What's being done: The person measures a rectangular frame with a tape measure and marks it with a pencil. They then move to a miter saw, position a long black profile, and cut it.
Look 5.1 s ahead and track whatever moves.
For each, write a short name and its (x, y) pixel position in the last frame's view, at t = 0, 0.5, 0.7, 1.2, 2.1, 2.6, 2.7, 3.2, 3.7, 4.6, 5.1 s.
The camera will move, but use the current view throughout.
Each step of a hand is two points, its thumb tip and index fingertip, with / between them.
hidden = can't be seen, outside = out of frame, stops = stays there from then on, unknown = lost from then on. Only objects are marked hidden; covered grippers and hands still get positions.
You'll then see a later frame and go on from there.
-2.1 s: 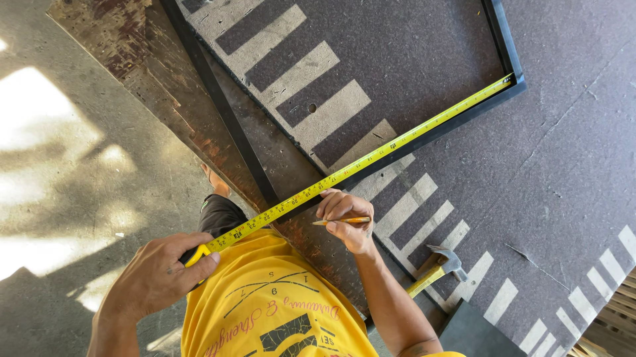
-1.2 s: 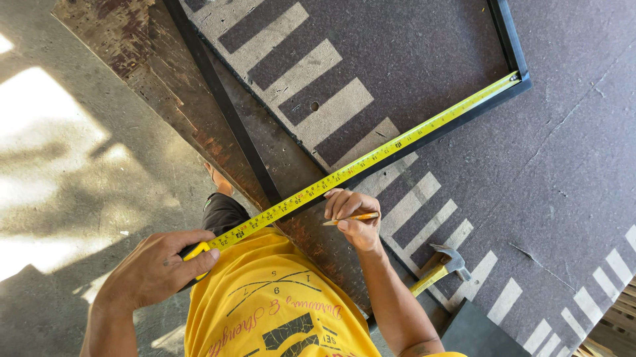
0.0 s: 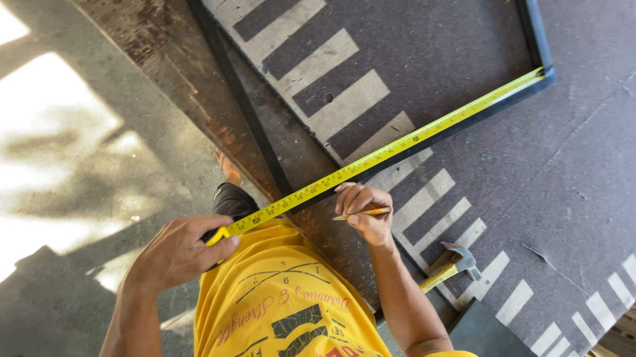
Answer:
yellow tape measure: (217, 237) (208, 243) (207, 243) (174, 265) (203, 238) (212, 238) (213, 237) (216, 240) (214, 243) (217, 242) (221, 239)
orange pencil: (364, 213) (352, 221) (350, 222) (339, 227) (340, 220) (348, 223) (347, 222) (340, 222) (325, 224) stops
left hand: (242, 239)/(229, 222) (229, 247)/(223, 234) (229, 247)/(220, 238) (194, 265)/(189, 249) (226, 241)/(217, 225) (230, 241)/(221, 224) (230, 241)/(221, 224) (234, 243)/(222, 225) (233, 245)/(220, 227) (233, 244)/(220, 226) (238, 241)/(228, 227)
right hand: (351, 217)/(354, 213) (339, 226)/(342, 220) (337, 225)/(340, 221) (324, 233)/(331, 229) (327, 226)/(331, 224) (334, 227)/(339, 224) (333, 227)/(339, 224) (323, 226)/(330, 223) (307, 225)/(314, 223) stops

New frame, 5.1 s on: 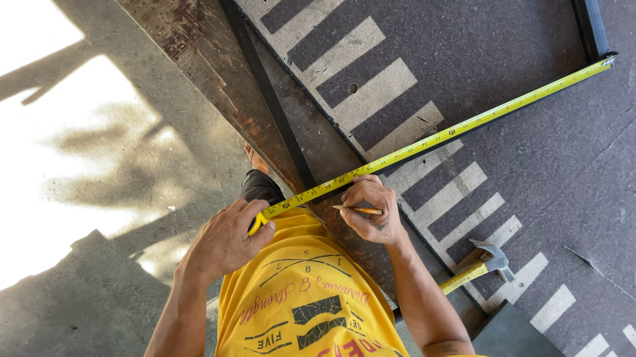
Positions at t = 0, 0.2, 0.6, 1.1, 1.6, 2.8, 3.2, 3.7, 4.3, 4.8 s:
yellow tape measure: (257, 223) (267, 220) (285, 215) (296, 213) (302, 212) (303, 212) (305, 211) (302, 209) (309, 201) (301, 203)
left hand: (273, 225)/(264, 212) (284, 223)/(274, 203) (301, 217)/(290, 193) (314, 213)/(304, 190) (317, 214)/(310, 190) (320, 214)/(311, 190) (321, 214)/(311, 193) (315, 212)/(302, 198) (306, 204)/(299, 203) (287, 212)/(296, 202)

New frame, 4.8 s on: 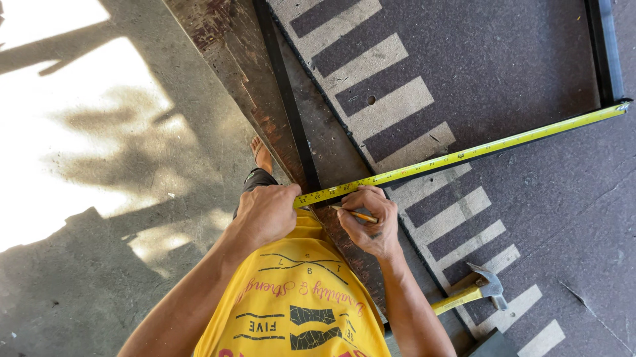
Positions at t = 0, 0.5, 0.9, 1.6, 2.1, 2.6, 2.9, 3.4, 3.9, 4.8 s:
yellow tape measure: (297, 202) (306, 202) (284, 201) (260, 191) (301, 200) (315, 212) (323, 217) (324, 222) stops
orange pencil: (356, 214) (414, 214) hidden hidden (415, 238) (381, 231) (377, 233) (375, 240) (372, 244) (370, 242)
left hand: (283, 209)/(292, 201) (297, 205)/(293, 206) (276, 203)/(272, 204) (244, 191)/(240, 198) (285, 208)/(302, 188) (302, 223)/(316, 203) (304, 228)/(315, 208) (321, 237)/(316, 215) stops
right hand: (340, 210)/(346, 212) (438, 208)/(416, 215) (560, 196)/(578, 181) (547, 207)/(551, 200) (396, 230)/(392, 226) (349, 222)/(363, 191) (345, 221)/(358, 197) (344, 225)/(359, 207) (341, 229)/(356, 210) (340, 229)/(352, 210)

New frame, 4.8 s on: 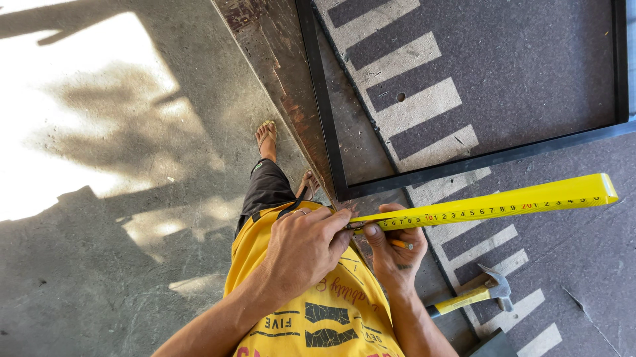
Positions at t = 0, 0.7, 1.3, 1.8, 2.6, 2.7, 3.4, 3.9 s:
yellow tape measure: (354, 223) (354, 224) (353, 223) (356, 222) (341, 259) (342, 260) (352, 248) (354, 247)
orange pencil: (399, 243) (398, 244) (398, 243) (399, 241) (530, 189) (542, 188) (537, 186) (544, 188)
left hand: (350, 236)/(349, 215) (348, 236)/(346, 218) (347, 234)/(344, 221) (350, 232)/(347, 219) (366, 256)/(363, 244) (368, 258)/(365, 244) (372, 254)/(371, 243) (370, 251)/(366, 241)
right hand: (369, 228)/(382, 209) (367, 229)/(380, 210) (367, 228)/(380, 208) (368, 227)/(381, 207) (616, 194)/(590, 167) (626, 192)/(597, 168) (624, 183)/(619, 182) (624, 185)/(629, 189)

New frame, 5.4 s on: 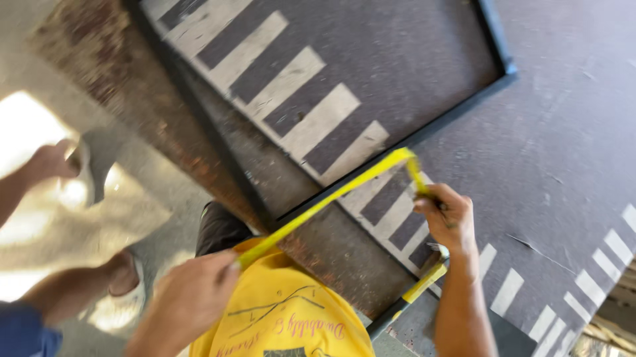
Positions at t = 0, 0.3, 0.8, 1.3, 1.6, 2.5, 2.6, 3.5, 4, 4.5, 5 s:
yellow tape measure: (238, 264) (197, 282) (241, 256) (266, 233) (272, 232) (266, 240) (265, 242) (258, 247) (258, 247) (259, 245) (226, 272)
orange pencil: hidden hidden hidden hidden hidden (458, 154) (450, 153) (440, 150) (441, 150) (446, 148) (518, 145)
left hand: (232, 271)/(228, 272) (197, 276)/(197, 275) (249, 238)/(243, 245) (263, 229)/(256, 237) (268, 231)/(263, 237) (265, 238)/(260, 235) (263, 240)/(257, 236) (256, 251)/(249, 243) (257, 249)/(250, 243) (257, 246)/(252, 239) (243, 253)/(237, 247)
right hand: (419, 197)/(422, 193) (413, 184)/(421, 165) (415, 134)/(412, 115) (424, 126)/(422, 112) (431, 125)/(429, 112) (439, 154)/(438, 150) (430, 154)/(435, 149) (420, 145)/(426, 144) (420, 145)/(427, 144) (428, 148)/(432, 146) (499, 131)/(489, 132)

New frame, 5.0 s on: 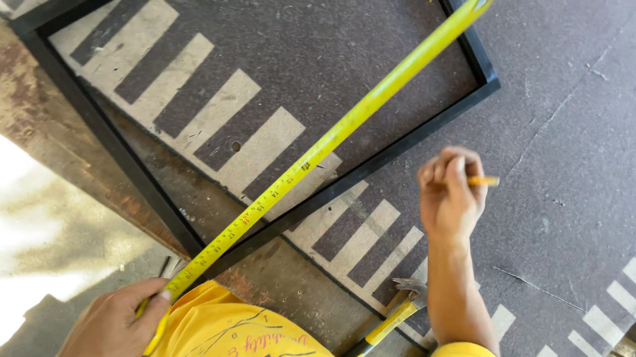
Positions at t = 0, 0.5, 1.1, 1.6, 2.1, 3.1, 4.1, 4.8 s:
yellow tape measure: (154, 312) (294, 288) (537, 153) (445, 126) (478, 120) (475, 127) (474, 128) (493, 133)
left hand: (173, 293)/(174, 282) (289, 255)/(296, 247) (260, 213)/(276, 212) (253, 223)/(278, 221) (271, 240)/(288, 247) (280, 240)/(269, 219) (277, 243)/(267, 222) (283, 226)/(277, 207)
right hand: (449, 163)/(439, 162) (272, 339)/(287, 242) (517, 190)/(491, 155) unknown

